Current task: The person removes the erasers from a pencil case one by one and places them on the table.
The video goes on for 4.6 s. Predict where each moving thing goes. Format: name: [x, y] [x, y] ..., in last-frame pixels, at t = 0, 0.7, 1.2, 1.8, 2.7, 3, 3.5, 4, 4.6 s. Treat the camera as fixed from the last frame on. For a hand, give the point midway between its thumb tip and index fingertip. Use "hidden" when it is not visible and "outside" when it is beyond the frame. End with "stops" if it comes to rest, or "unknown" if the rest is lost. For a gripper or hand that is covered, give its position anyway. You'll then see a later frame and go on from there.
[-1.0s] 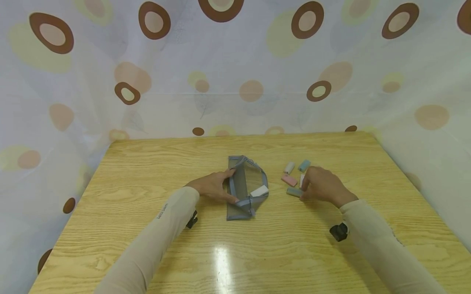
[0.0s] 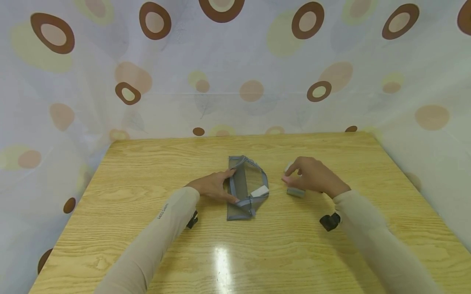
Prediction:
long white eraser: [259, 191] [259, 191] [259, 191] [259, 192] [260, 191] [259, 191] [259, 192] [261, 189] [267, 182]
right hand: [286, 179] [273, 182] [267, 186] [268, 189] [268, 190] [268, 190] [269, 189] [270, 186] [276, 179]

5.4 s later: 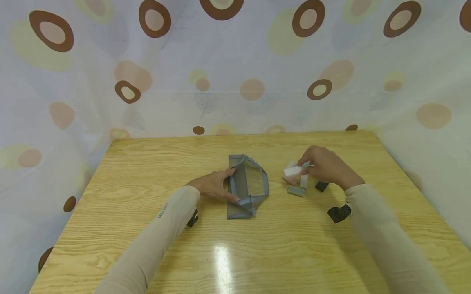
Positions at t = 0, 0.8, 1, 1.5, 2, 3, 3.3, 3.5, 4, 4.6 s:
long white eraser: [293, 171] [311, 183] [312, 186] [315, 191] [316, 194] stops
right hand: [302, 169] [318, 182] [319, 186] [322, 191] [323, 194] [323, 197] stops

